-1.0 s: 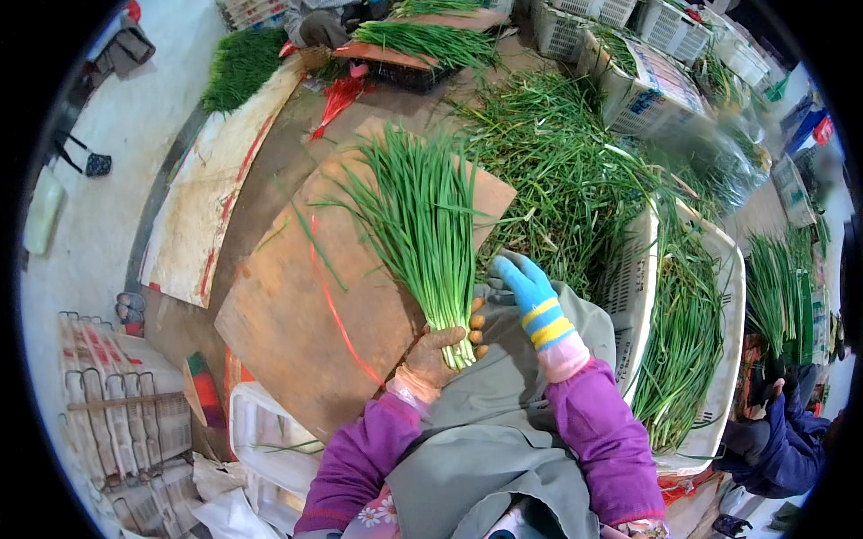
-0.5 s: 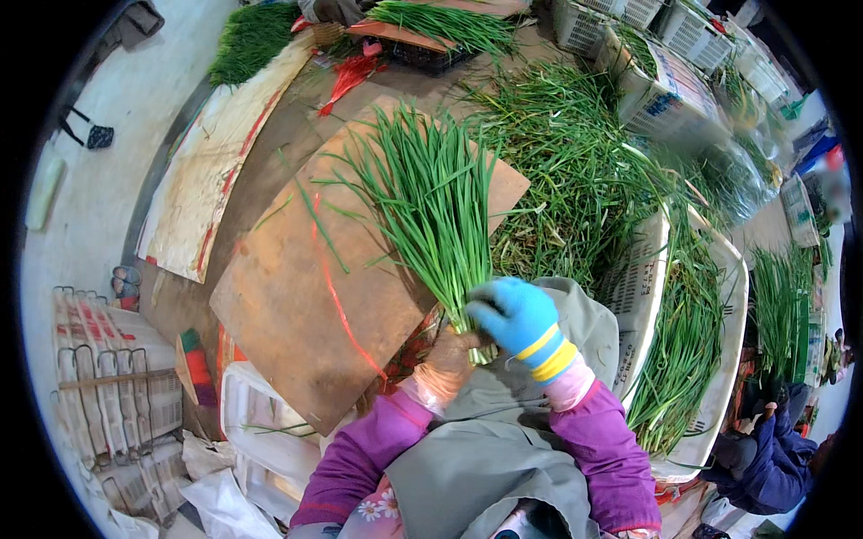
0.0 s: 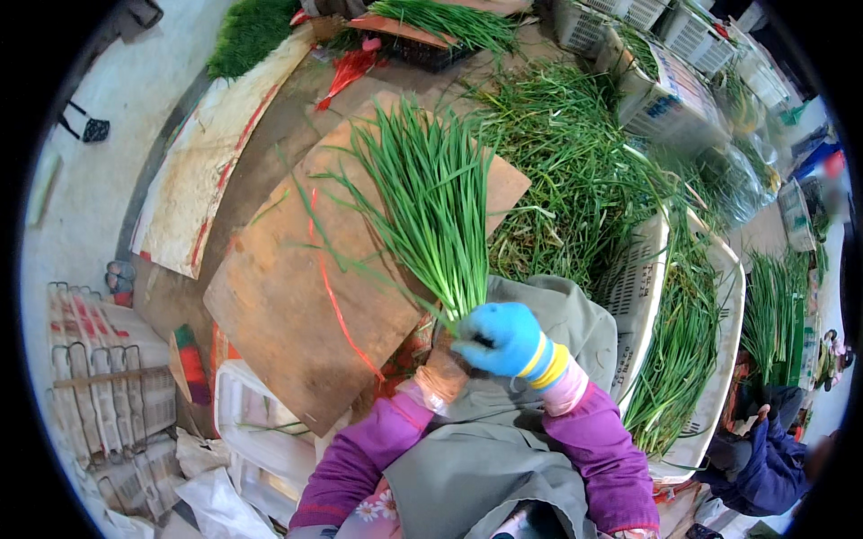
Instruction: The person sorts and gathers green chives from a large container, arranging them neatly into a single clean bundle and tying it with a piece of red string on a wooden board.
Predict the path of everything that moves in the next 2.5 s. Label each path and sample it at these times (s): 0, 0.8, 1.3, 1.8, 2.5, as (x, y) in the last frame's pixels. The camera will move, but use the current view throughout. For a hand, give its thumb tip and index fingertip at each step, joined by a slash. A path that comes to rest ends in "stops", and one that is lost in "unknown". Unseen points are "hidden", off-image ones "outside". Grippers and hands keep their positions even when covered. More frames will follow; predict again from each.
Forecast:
left hand: (466, 331)/(481, 318) (478, 321)/(484, 320) (462, 324)/(472, 308) (476, 333)/(484, 317) (484, 334)/(487, 321)
right hand: (457, 349)/(471, 340) (511, 277)/(508, 248) (441, 324)/(459, 311) (436, 349)/(439, 338) (451, 333)/(456, 324)

